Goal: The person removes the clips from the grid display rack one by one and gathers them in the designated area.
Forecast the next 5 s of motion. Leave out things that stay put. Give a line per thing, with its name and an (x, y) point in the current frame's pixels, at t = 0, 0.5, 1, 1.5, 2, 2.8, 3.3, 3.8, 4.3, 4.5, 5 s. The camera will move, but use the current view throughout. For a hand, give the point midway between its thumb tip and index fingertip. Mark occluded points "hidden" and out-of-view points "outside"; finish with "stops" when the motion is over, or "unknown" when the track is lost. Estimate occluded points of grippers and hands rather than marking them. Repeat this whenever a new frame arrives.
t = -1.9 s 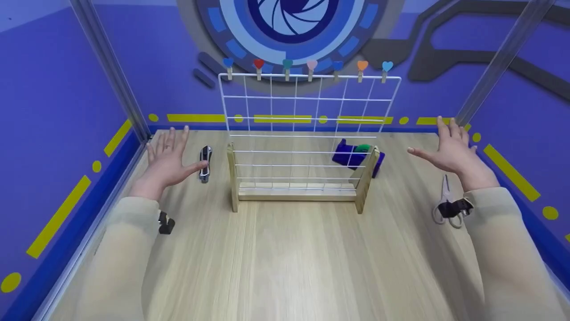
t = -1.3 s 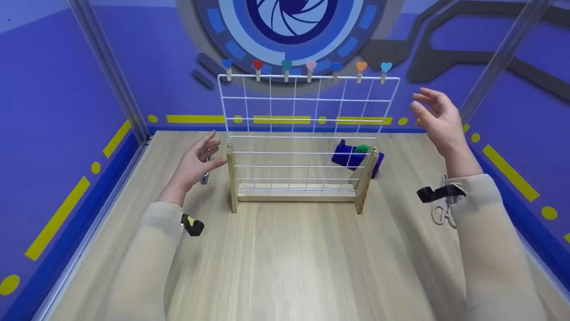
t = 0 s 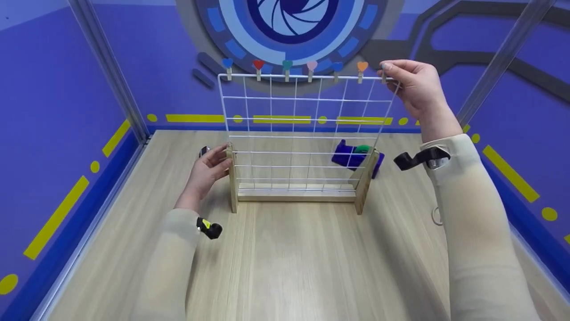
light blue heart clip: (385, 71) (385, 72) (392, 61) (396, 74) (381, 114) (348, 183) (325, 216) (313, 230) stops
right hand: (383, 70) (384, 69) (392, 59) (396, 73) (384, 112) (349, 184) (326, 217) (313, 231) (313, 233) (313, 233) (316, 228)

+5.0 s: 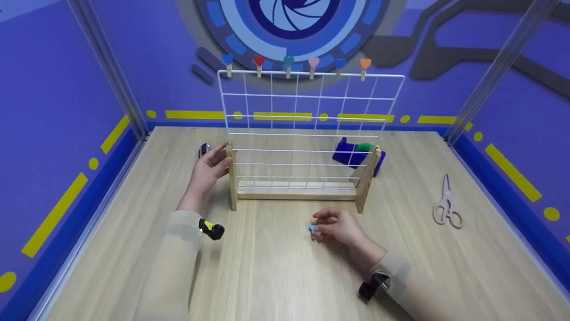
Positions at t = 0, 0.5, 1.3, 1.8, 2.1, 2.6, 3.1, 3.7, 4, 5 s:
orange heart clip: (364, 67) (364, 67) (364, 67) (364, 67) (364, 67) (364, 66) (365, 66) (366, 67) (368, 62) (360, 119)
right hand: (317, 226) (330, 193) (372, 112) (381, 57) (366, 61) (364, 68) (365, 69) (367, 67) (371, 63) (362, 120)

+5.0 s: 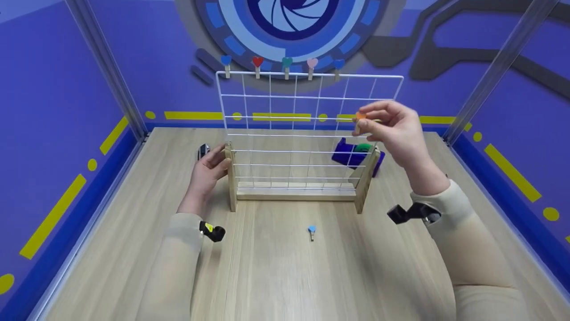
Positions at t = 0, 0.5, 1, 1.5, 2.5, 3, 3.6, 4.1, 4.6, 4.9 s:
orange heart clip: (359, 120) (349, 159) (339, 189) (328, 217) (321, 232) stops
right hand: (361, 121) (351, 161) (340, 190) (329, 219) (324, 233) (324, 232) (327, 227) (332, 209) (345, 174) (352, 150)

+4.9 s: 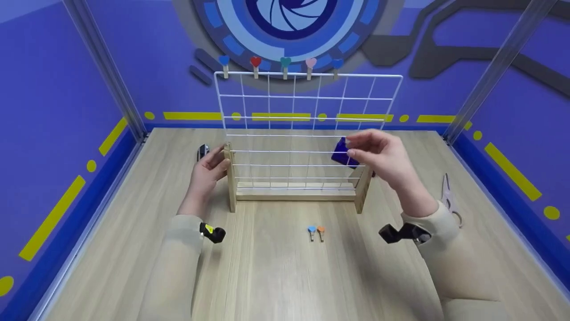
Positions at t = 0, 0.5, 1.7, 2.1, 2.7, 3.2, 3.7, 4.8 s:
dark blue heart clip: (337, 67) (337, 67) (337, 67) (337, 68) (338, 68) (347, 63) (347, 109) (340, 186)
right hand: (351, 150) (359, 94) (338, 67) (339, 69) (341, 68) (350, 63) (350, 109) (343, 187)

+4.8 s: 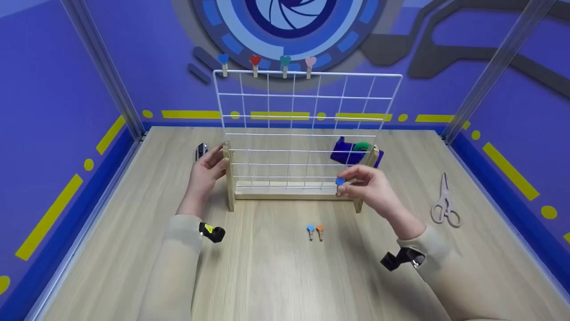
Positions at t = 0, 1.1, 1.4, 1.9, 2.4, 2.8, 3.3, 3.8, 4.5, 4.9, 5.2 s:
dark blue heart clip: (339, 185) (331, 231) stops
right hand: (342, 187) (332, 231) (332, 231) (330, 233) (331, 232) (338, 220) (340, 195) (350, 149) (340, 73) (322, 59) (312, 62)

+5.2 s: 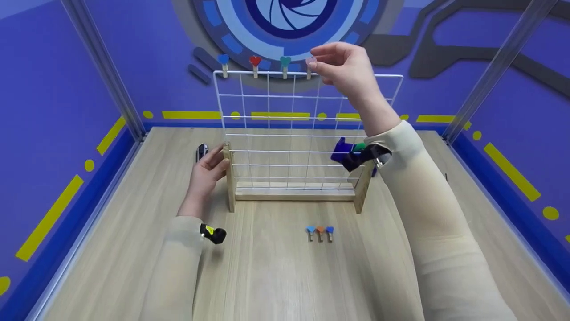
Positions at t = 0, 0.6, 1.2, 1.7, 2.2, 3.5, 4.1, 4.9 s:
pink heart clip: (310, 66) (310, 67) (314, 63) (319, 88) (327, 126) (341, 216) (342, 231) (339, 233)
right hand: (312, 62) (312, 67) (319, 63) (324, 85) (330, 127) (344, 217) (343, 231) (341, 234)

